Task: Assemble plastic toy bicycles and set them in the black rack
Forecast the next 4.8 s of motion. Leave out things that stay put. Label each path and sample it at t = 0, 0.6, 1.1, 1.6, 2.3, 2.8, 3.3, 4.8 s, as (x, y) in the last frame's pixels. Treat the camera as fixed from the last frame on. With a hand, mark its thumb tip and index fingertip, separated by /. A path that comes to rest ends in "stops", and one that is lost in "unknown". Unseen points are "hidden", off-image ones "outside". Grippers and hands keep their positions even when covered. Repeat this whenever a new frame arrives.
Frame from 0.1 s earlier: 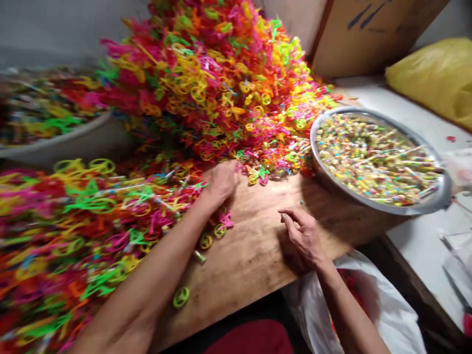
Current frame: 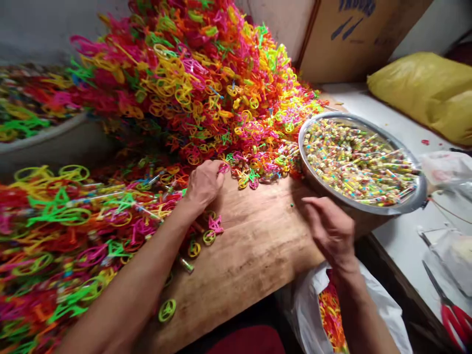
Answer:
green toy bicycle with pink and yellow wheels: hidden (231, 199) (243, 225) (250, 229) (251, 237) (249, 239) (10, 186) hidden
clear candy tube: hidden hidden (250, 219) (256, 222) (257, 231) (253, 235) hidden hidden

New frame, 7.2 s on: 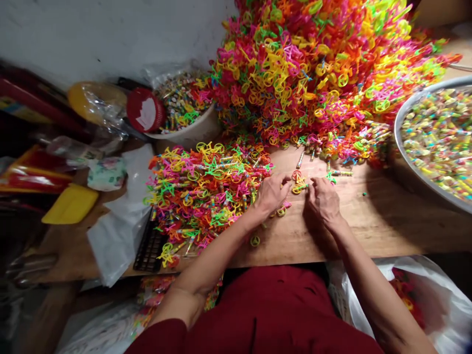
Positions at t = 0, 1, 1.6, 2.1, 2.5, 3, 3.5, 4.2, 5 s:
yellow toy bicycle with red and yellow wheels: (298, 182) (305, 180) (296, 186) (296, 190) (297, 191) (301, 199) (307, 200) hidden hidden
clear candy tube: (341, 174) (340, 171) (300, 188) (300, 193) (301, 192) (304, 199) (311, 199) hidden hidden
green toy bicycle with pink wheels: (330, 178) (330, 178) (330, 178) (330, 178) (330, 178) (330, 178) (330, 178) (323, 185) (320, 184)
left hand: (291, 185)/(292, 182) (297, 176)/(307, 178) (294, 181)/(295, 183) (293, 188)/(294, 188) (297, 189)/(298, 192) (302, 194)/(299, 199) (306, 198)/(308, 201) (200, 146)/(196, 135) (313, 142)/(313, 138)
right hand: (310, 186)/(307, 183) (342, 175)/(339, 169) (303, 194)/(300, 190) (304, 198)/(304, 193) (305, 199)/(305, 193) (311, 207)/(303, 202) (316, 211)/(309, 200) (323, 188)/(324, 185) (319, 191)/(318, 186)

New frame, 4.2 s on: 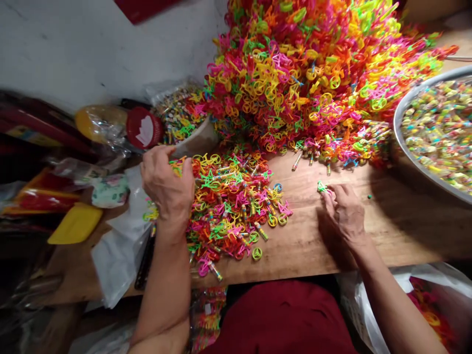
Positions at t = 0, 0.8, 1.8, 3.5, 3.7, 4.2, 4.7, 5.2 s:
green toy bicycle with pink wheels: (324, 190) (320, 189) (320, 204) (332, 205) stops
orange toy bicycle with yellow and pink wheels: hidden hidden (313, 198) (311, 201) (314, 206) (317, 217) (322, 217) (323, 224)
clear candy tube: hidden hidden hidden (346, 195) (324, 208) (320, 216) (329, 216) (327, 225)
left hand: (193, 159)/(189, 148) (311, 145)/(311, 141) (312, 186)/(314, 201) (317, 202)/(315, 205) (318, 208)/(319, 212) (320, 217)/(323, 221) (325, 219)/(328, 223) (329, 229)/(325, 232)
right hand: (324, 193)/(326, 189) (321, 196)/(319, 190) (323, 210)/(317, 203) (348, 201)/(341, 196) (327, 209)/(323, 206) (326, 217)/(321, 213) (334, 222)/(330, 215) (335, 233)/(328, 225)

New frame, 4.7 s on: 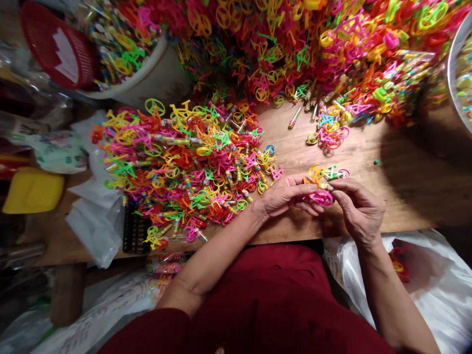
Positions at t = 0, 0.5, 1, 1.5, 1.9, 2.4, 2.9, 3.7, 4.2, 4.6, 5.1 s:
orange toy bicycle with yellow and pink wheels: (319, 187) (319, 195) (324, 204) (231, 137) hidden hidden hidden hidden hidden hidden hidden
clear candy tube: (327, 186) (324, 196) (328, 203) (247, 146) hidden hidden hidden hidden hidden hidden hidden
pink toy bicycle with red and lime wheels: hidden hidden hidden hidden hidden hidden (319, 145) (317, 151) (313, 166) (319, 178) (319, 182)
clear candy tube: hidden hidden hidden hidden hidden hidden hidden hidden hidden (328, 179) (332, 188)
left hand: (323, 190)/(325, 193) (327, 201)/(320, 203) (332, 205)/(322, 207) (237, 146)/(233, 150) (308, 170)/(310, 173) (318, 138)/(314, 127) (317, 148)/(311, 144) (325, 158)/(318, 160) (322, 170)/(315, 171) (325, 181)/(323, 183) (325, 184)/(323, 189)
right hand: (332, 192)/(329, 184) (332, 204)/(326, 196) (338, 208)/(329, 203) (358, 183)/(351, 178) (351, 181)/(346, 175) unknown

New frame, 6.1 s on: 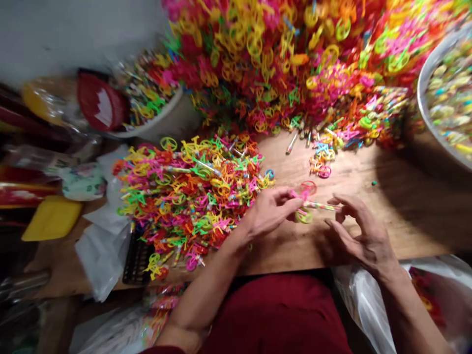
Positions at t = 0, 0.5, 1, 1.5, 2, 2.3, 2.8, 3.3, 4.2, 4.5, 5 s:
pink toy bicycle with a lime wheel: hidden hidden hidden hidden (307, 185) (313, 182) (365, 219) hidden hidden hidden hidden
clear candy tube: hidden hidden hidden (344, 193) (348, 202) (350, 205) (390, 225) (423, 238) (341, 203) (345, 210) (340, 207)
orange toy bicycle with lime and pink wheels: (320, 168) (320, 168) (320, 168) (320, 168) (320, 168) (320, 168) (320, 168) (320, 163) (329, 198) (332, 202) (333, 204)
left hand: (308, 201)/(296, 208) (246, 144)/(247, 137) (275, 126)/(279, 129) (303, 170)/(306, 165) (294, 181)/(294, 175) (309, 190)/(306, 180) (361, 219)/(356, 196) (323, 165)/(317, 160) (335, 203)/(329, 204) (340, 207)/(334, 209) (337, 209)/(333, 212)
right hand: (333, 217)/(330, 199) (316, 174)/(311, 173) (290, 152)/(287, 155) (345, 202)/(344, 193) (351, 210)/(346, 200) (346, 213)/(346, 199) (379, 227)/(375, 222) (421, 246)/(411, 236) (339, 205)/(335, 199) (341, 212)/(338, 205) (344, 215)/(343, 213)

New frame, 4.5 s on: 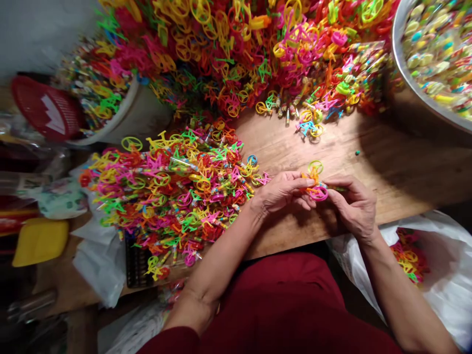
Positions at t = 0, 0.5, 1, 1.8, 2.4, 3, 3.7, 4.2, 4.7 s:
clear candy tube: (329, 187) (324, 185) (320, 195) hidden hidden hidden hidden hidden hidden
orange toy bicycle with lime and pink wheels: (316, 181) (317, 183) (318, 195) hidden hidden hidden hidden hidden hidden
green toy bicycle with yellow wheels: (265, 104) (265, 104) (265, 104) (265, 104) (272, 107) (292, 147) (291, 151) (294, 161) (303, 167)
blue toy bicycle with yellow wheels: (308, 129) (308, 129) (308, 129) (308, 129) (308, 129) (330, 168) (314, 175) stops
clear candy tube: hidden hidden hidden hidden hidden hidden (311, 118) (306, 163) (313, 168)
left hand: (321, 184)/(317, 187) (321, 187)/(317, 191) (326, 197)/(313, 201) (245, 116)/(246, 112) (265, 110)/(269, 114) (288, 156)/(291, 146) (293, 155)/(295, 154) (296, 164)/(300, 163) (304, 170)/(309, 171)
right hand: (325, 189)/(322, 183) (328, 192)/(326, 190) (329, 202)/(323, 201) (313, 170)/(309, 170) (333, 136)/(329, 137) (337, 167)/(339, 161) (306, 128)/(310, 125) (317, 173)/(305, 163) (318, 174)/(314, 168)

